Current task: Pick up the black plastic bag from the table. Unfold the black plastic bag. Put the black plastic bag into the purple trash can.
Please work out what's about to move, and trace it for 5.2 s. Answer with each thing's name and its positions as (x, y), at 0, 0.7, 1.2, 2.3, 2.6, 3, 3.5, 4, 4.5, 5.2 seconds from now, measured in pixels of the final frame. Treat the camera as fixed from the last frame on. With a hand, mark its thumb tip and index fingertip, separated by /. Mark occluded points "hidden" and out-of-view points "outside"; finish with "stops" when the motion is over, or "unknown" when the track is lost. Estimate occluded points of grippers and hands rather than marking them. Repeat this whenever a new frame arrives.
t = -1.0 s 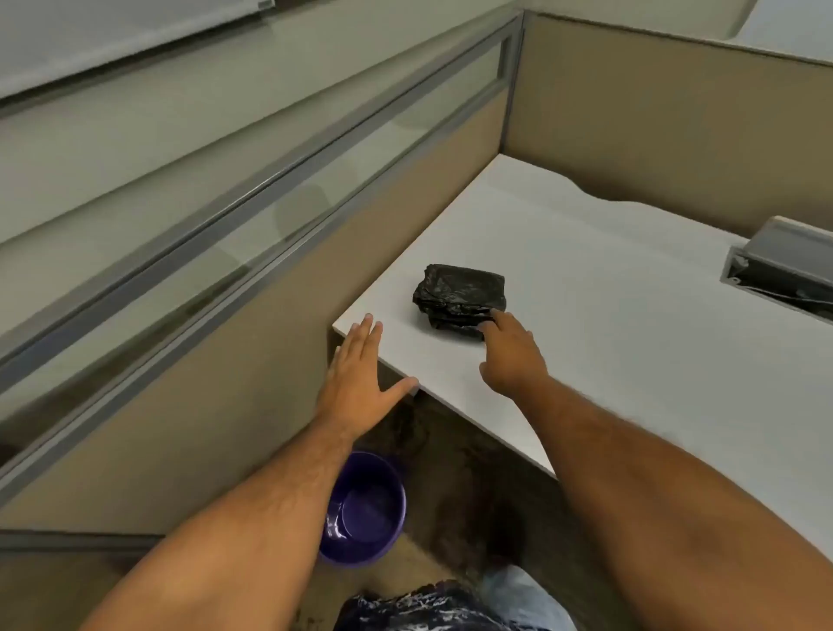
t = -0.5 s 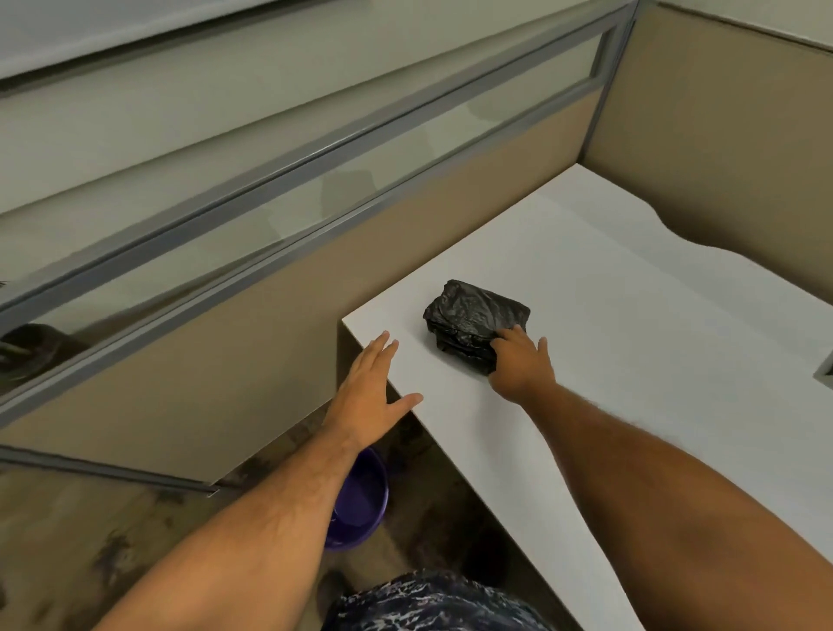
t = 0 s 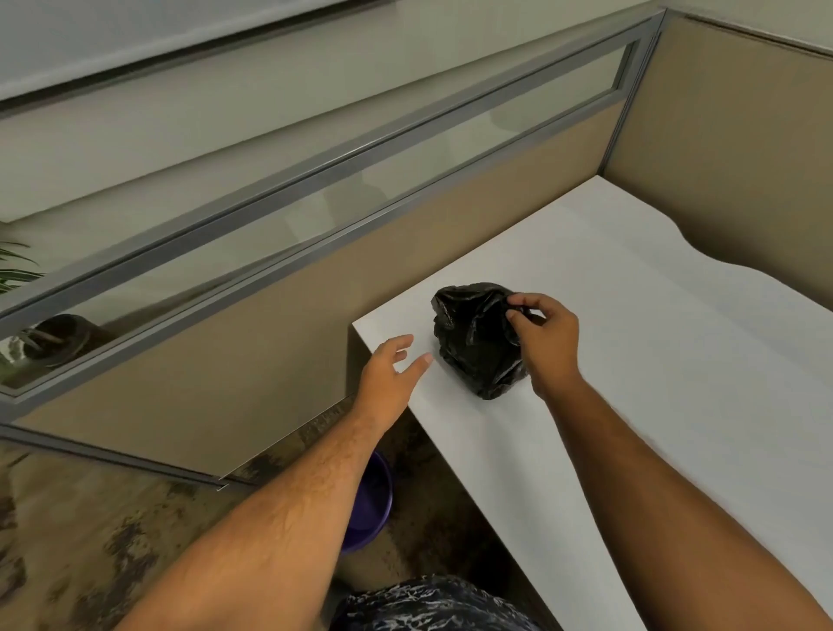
black plastic bag: (482, 338) (392, 378) (285, 436) (229, 595) (253, 569) (251, 517) (315, 496) (349, 495) (360, 471) (343, 497)
left hand: (430, 356)/(415, 336) (348, 301)/(356, 299) (261, 331)/(287, 345) (189, 510)/(195, 507) (216, 493)/(215, 495) (243, 439)/(250, 440) (302, 446)/(307, 451) (326, 451)/(324, 459) (324, 437)/(323, 444) (291, 509)/(291, 509)
right hand: (513, 316)/(507, 303) (436, 326)/(419, 329) (339, 482)/(329, 467) (334, 578)/(345, 538) (319, 578)/(369, 521) (318, 578)/(303, 567) (352, 527)/(366, 520) (397, 513)/(413, 500) (392, 494)/(394, 480) (350, 569)/(389, 546)

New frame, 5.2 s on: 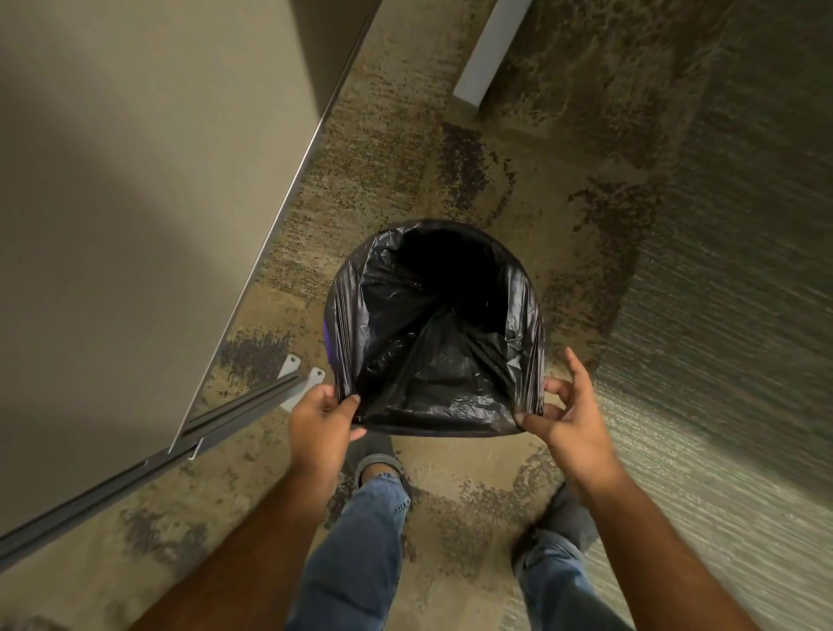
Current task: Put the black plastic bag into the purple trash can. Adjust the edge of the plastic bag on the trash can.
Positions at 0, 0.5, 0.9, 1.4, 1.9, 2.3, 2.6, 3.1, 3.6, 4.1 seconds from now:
black plastic bag: (436, 332) (428, 333) (435, 322) (435, 320) (431, 322) (425, 324) (425, 324) (604, 298) outside outside
purple trash can: (433, 338) (425, 342) (433, 328) (434, 324) (430, 324) (424, 326) (424, 326) (603, 301) outside outside
left hand: (352, 400)/(352, 400) (338, 389)/(344, 386) (325, 376)/(336, 369) (333, 283)/(337, 287) (314, 297)/(312, 291) (329, 319)/(326, 302) (334, 330)/(329, 305) (515, 290)/(514, 268) (737, 242)/(737, 231) (732, 253)/(738, 202)
right hand: (525, 428)/(564, 357) (498, 406)/(503, 375) (512, 395)/(517, 381) (540, 312)/(532, 310) (556, 329)/(549, 335) (507, 374)/(521, 347) (514, 379)/(519, 360) (705, 371)/(706, 347) outside outside

